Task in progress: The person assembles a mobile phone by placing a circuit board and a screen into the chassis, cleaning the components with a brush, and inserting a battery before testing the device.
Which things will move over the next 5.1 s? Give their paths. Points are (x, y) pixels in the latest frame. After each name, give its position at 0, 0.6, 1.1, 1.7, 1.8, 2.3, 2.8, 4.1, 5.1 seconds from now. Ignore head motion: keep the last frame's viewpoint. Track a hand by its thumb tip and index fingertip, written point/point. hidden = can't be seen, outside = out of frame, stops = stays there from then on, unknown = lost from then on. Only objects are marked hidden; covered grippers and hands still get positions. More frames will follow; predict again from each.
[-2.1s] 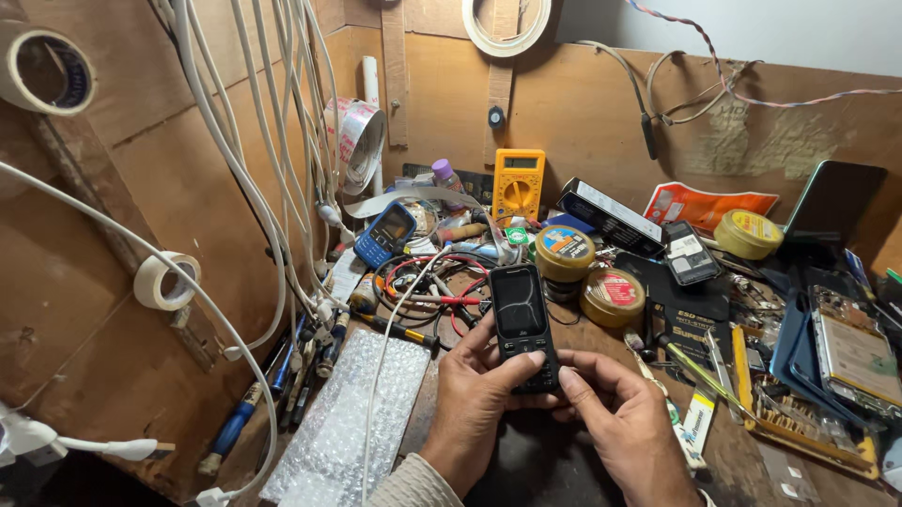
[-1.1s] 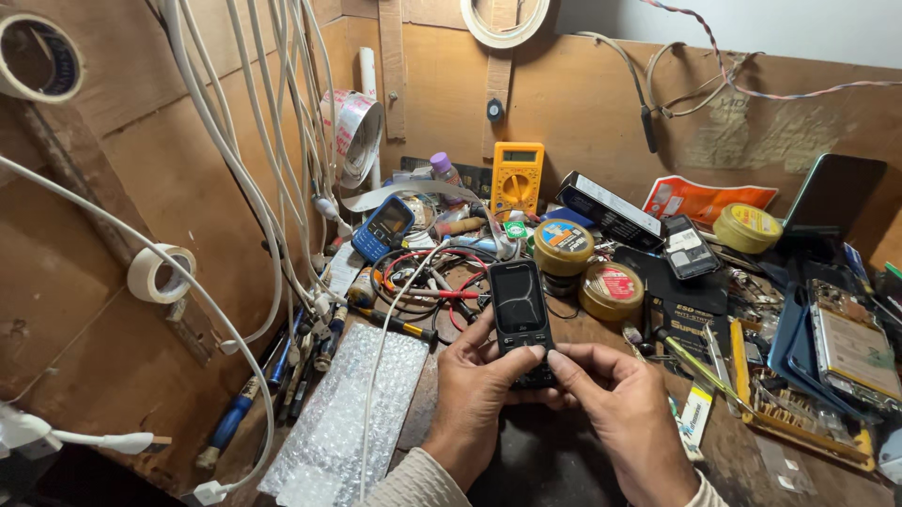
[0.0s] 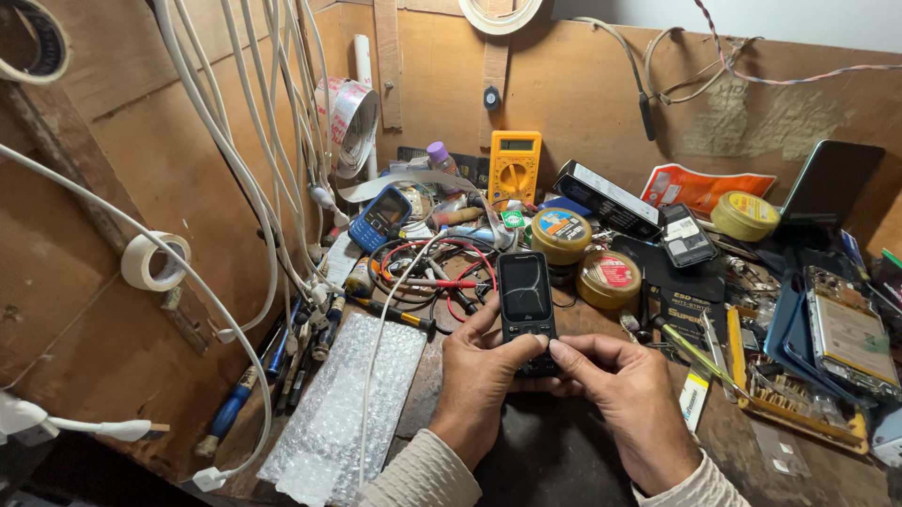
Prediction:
black keypad mobile phone: (527, 315) (529, 316) (533, 318) (534, 320) (533, 321) (540, 319) (542, 319) (542, 324) (541, 335)
left hand: (540, 338)/(531, 297) (542, 339)/(536, 296) (543, 340)/(533, 296) (544, 344)/(534, 295) (545, 345)/(535, 297) (544, 335)/(546, 301) (520, 322)/(544, 300) (520, 330)/(540, 306) (521, 350)/(536, 319)
right hand: (561, 351)/(549, 348) (564, 353)/(552, 352) (564, 356)/(552, 354) (565, 358)/(552, 357) (564, 358)/(551, 358) (571, 358)/(557, 352) (574, 360)/(562, 352) (572, 365)/(558, 359) (572, 375)/(561, 364)

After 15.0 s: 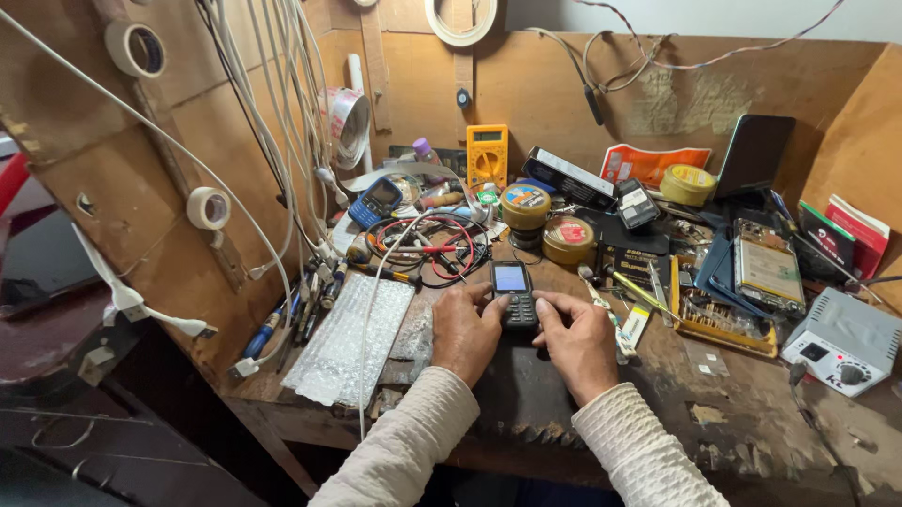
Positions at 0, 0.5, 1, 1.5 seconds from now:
black keypad mobile phone: (513, 293) (510, 289) (503, 282) (491, 273)
left hand: (508, 297)/(494, 283) (513, 327)/(497, 290) (493, 309)/(490, 273) (505, 251)/(491, 229)
right hand: (538, 304)/(535, 296) (537, 307)/(534, 293) (532, 309)/(530, 291) (536, 273)/(509, 264)

